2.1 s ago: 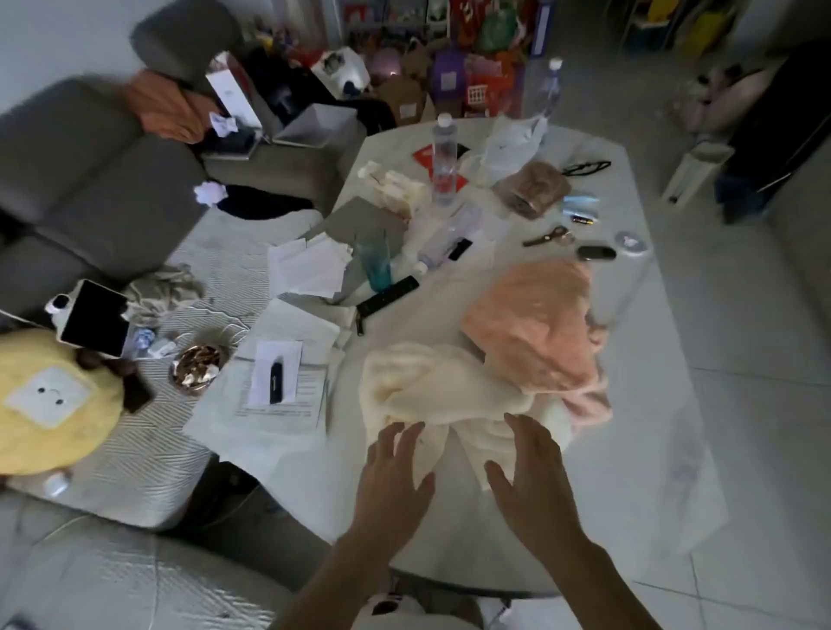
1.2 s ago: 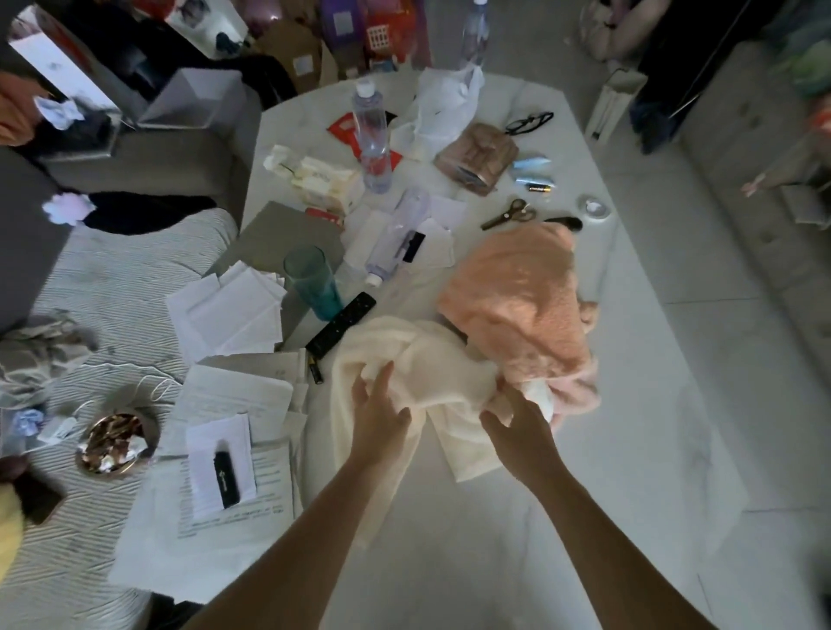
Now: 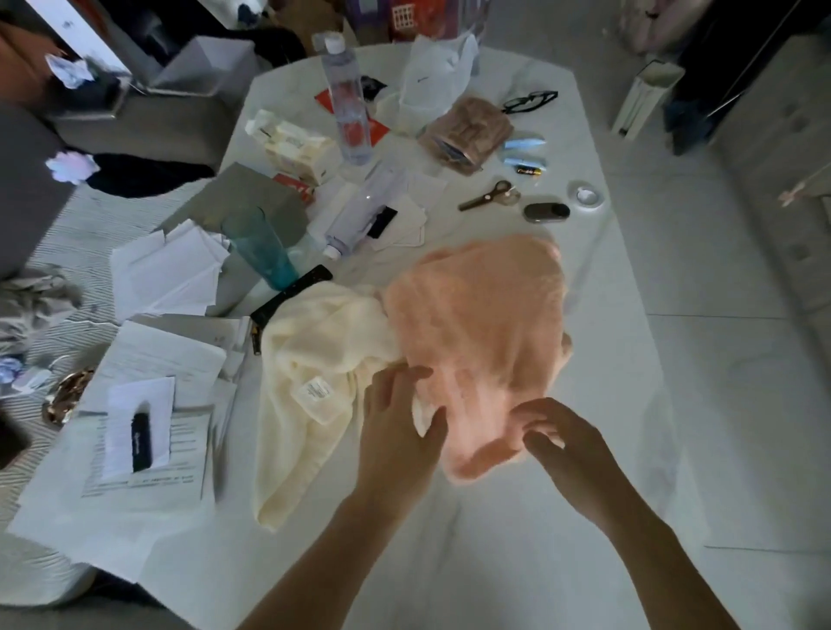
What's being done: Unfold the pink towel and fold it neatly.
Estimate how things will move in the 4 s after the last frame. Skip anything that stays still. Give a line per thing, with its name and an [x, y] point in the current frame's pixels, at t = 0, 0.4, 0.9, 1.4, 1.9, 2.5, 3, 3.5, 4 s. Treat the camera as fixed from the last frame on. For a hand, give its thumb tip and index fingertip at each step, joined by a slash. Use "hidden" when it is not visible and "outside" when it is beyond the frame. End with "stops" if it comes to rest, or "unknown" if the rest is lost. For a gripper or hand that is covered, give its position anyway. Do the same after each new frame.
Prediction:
peach-pink towel: [480, 340] [481, 376] [420, 603] [441, 526] [402, 520] [406, 542] [421, 407] [420, 430] [432, 470]
left hand: [442, 410]/[432, 366] [456, 378]/[453, 373] [390, 583]/[387, 586] [436, 505]/[417, 516] [342, 503]/[344, 453] [345, 537]/[347, 512] [381, 367]/[382, 356] [386, 428]/[399, 394] [278, 431]/[279, 417]
right hand: [522, 439]/[508, 420] [528, 316]/[535, 324] [457, 593]/[443, 601] [509, 520]/[522, 499] [456, 515]/[470, 488] [468, 533]/[470, 496] [428, 393]/[434, 348] [480, 402]/[488, 397] [584, 438]/[591, 413]

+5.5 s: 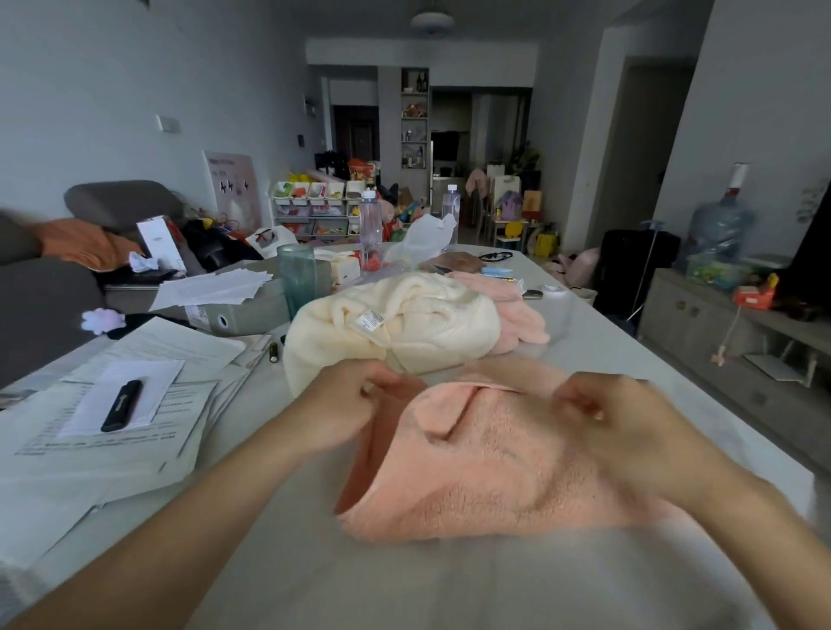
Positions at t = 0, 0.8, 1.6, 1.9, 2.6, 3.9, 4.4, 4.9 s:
peach-pink towel: [487, 461] [519, 477] [558, 445] [470, 408] [481, 384] hidden [488, 489] [454, 526]
left hand: [386, 397]/[405, 390] [405, 444]/[386, 488] [502, 418]/[491, 404] [409, 365]/[402, 361] [301, 278]/[315, 274] unknown
right hand: [552, 405]/[553, 421] [562, 427]/[551, 399] [564, 451]/[541, 426] [574, 450]/[532, 411] [665, 390]/[618, 375] unknown

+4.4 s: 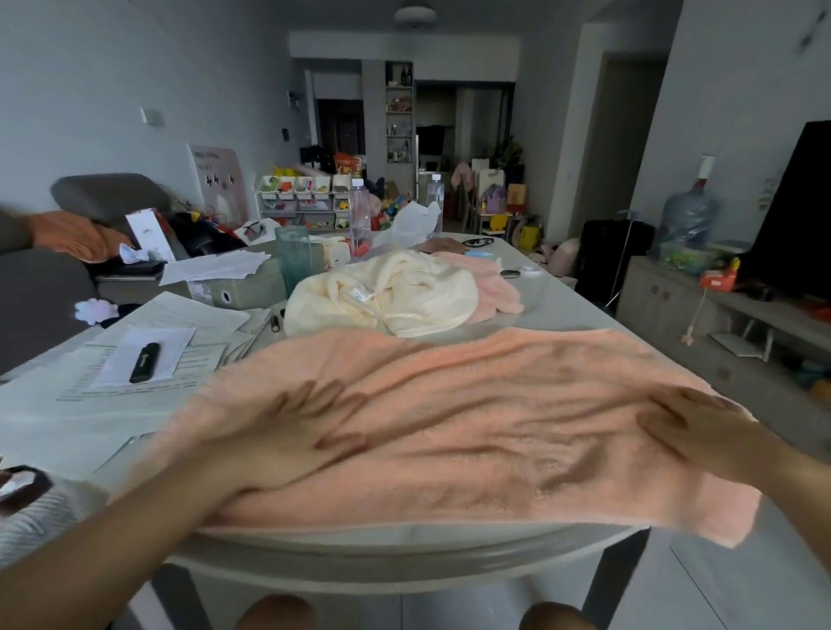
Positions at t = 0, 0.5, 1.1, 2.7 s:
peach-pink towel: [467, 429] [438, 453] [405, 446] [413, 429]
right hand: [640, 407]/[642, 388] [547, 356]/[561, 342] [428, 381]/[443, 351] [203, 553]/[212, 511]

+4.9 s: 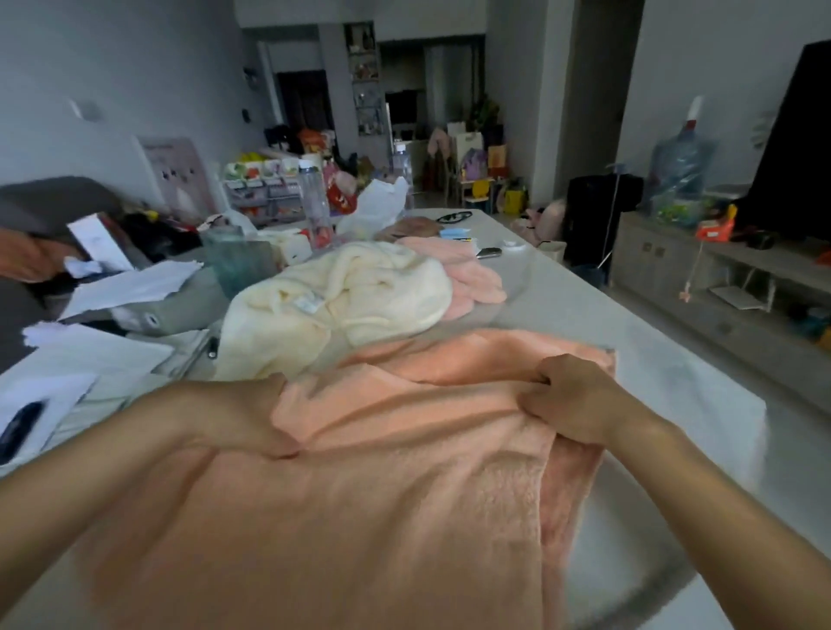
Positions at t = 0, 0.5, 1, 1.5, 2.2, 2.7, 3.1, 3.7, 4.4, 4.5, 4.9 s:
peach-pink towel: [377, 487] [405, 478] [473, 430] [459, 466] [432, 454] [449, 469] [452, 464] [446, 461] [447, 453] [447, 439] [448, 447]
right hand: [524, 388]/[529, 400] [573, 373]/[563, 392] [613, 293]/[602, 312] [578, 360]/[576, 363] [546, 302]/[526, 308] [540, 344]/[533, 349] [541, 342]/[535, 344] [542, 345]/[535, 349] [548, 313]/[542, 314] [547, 307]/[543, 309] [547, 317]/[546, 320]

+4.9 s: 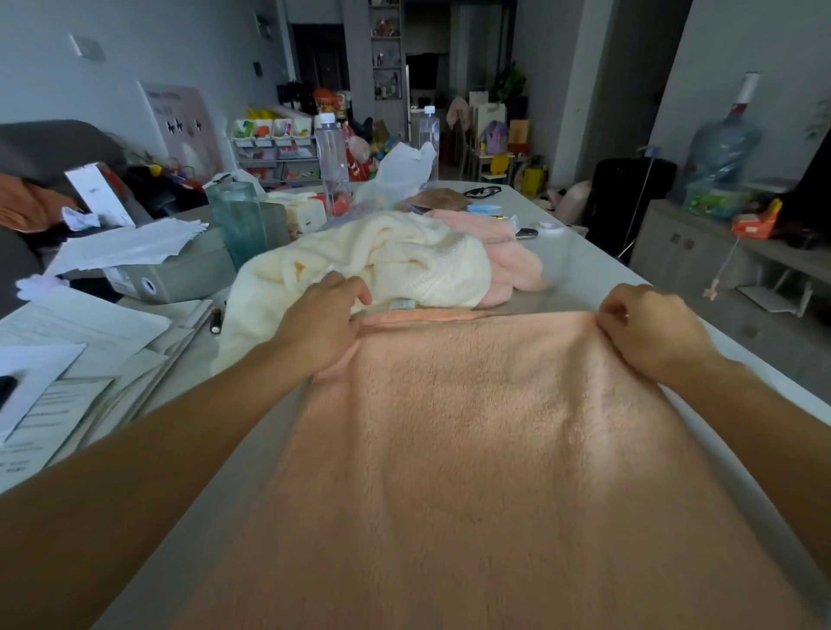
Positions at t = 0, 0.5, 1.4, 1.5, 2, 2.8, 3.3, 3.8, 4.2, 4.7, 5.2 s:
peach-pink towel: [483, 455] [495, 520] outside outside [491, 620] [484, 407] [483, 404] [472, 412] [480, 408] [486, 421] [532, 454]
left hand: [363, 314]/[367, 303] [294, 533]/[295, 475] outside outside outside [334, 345]/[329, 306] [360, 331]/[367, 300] [436, 402]/[427, 344] [410, 384]/[422, 350] [433, 407]/[434, 383] [437, 437]/[476, 420]
right hand: [608, 315]/[606, 318] [707, 509]/[721, 511] outside outside outside [612, 332]/[622, 331] [596, 339]/[615, 331] [457, 375]/[478, 334] [572, 355]/[593, 325] [566, 433]/[517, 395] [524, 589]/[505, 488]

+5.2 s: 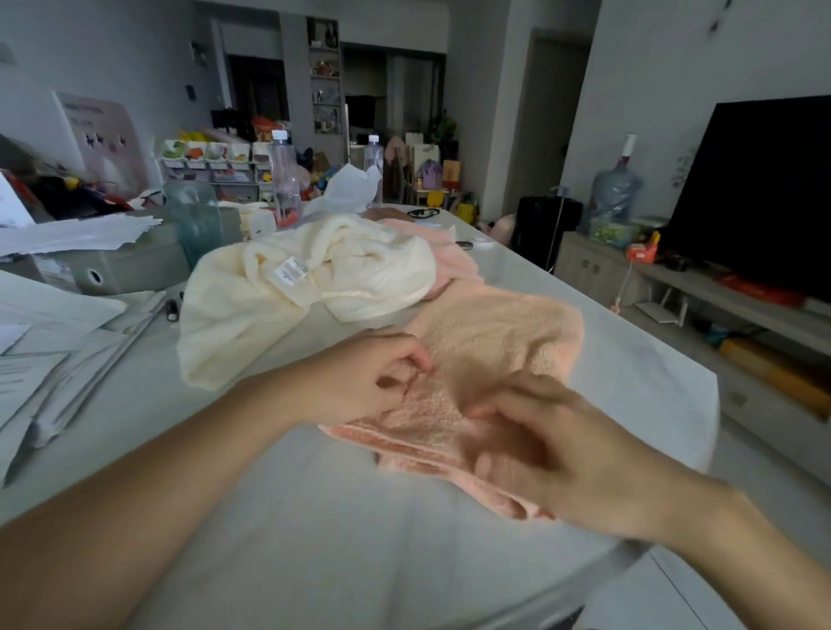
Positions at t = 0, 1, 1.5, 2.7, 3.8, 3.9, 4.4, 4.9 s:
peach-pink towel: [478, 383] [488, 561] [445, 386] [455, 389] [441, 385] [442, 386] [464, 370] [465, 362]
left hand: [399, 387]/[431, 371] outside [374, 326]/[352, 316] [375, 352]/[380, 348] [344, 324]/[354, 316] [338, 305]/[346, 287] [486, 362]/[465, 343] [444, 370]/[426, 323]
right hand: [477, 463]/[459, 407] outside/[622, 603] [490, 319]/[501, 328] [519, 335]/[524, 367] [496, 323]/[499, 332] [509, 310]/[512, 321] [513, 346]/[518, 346] [436, 340]/[442, 319]

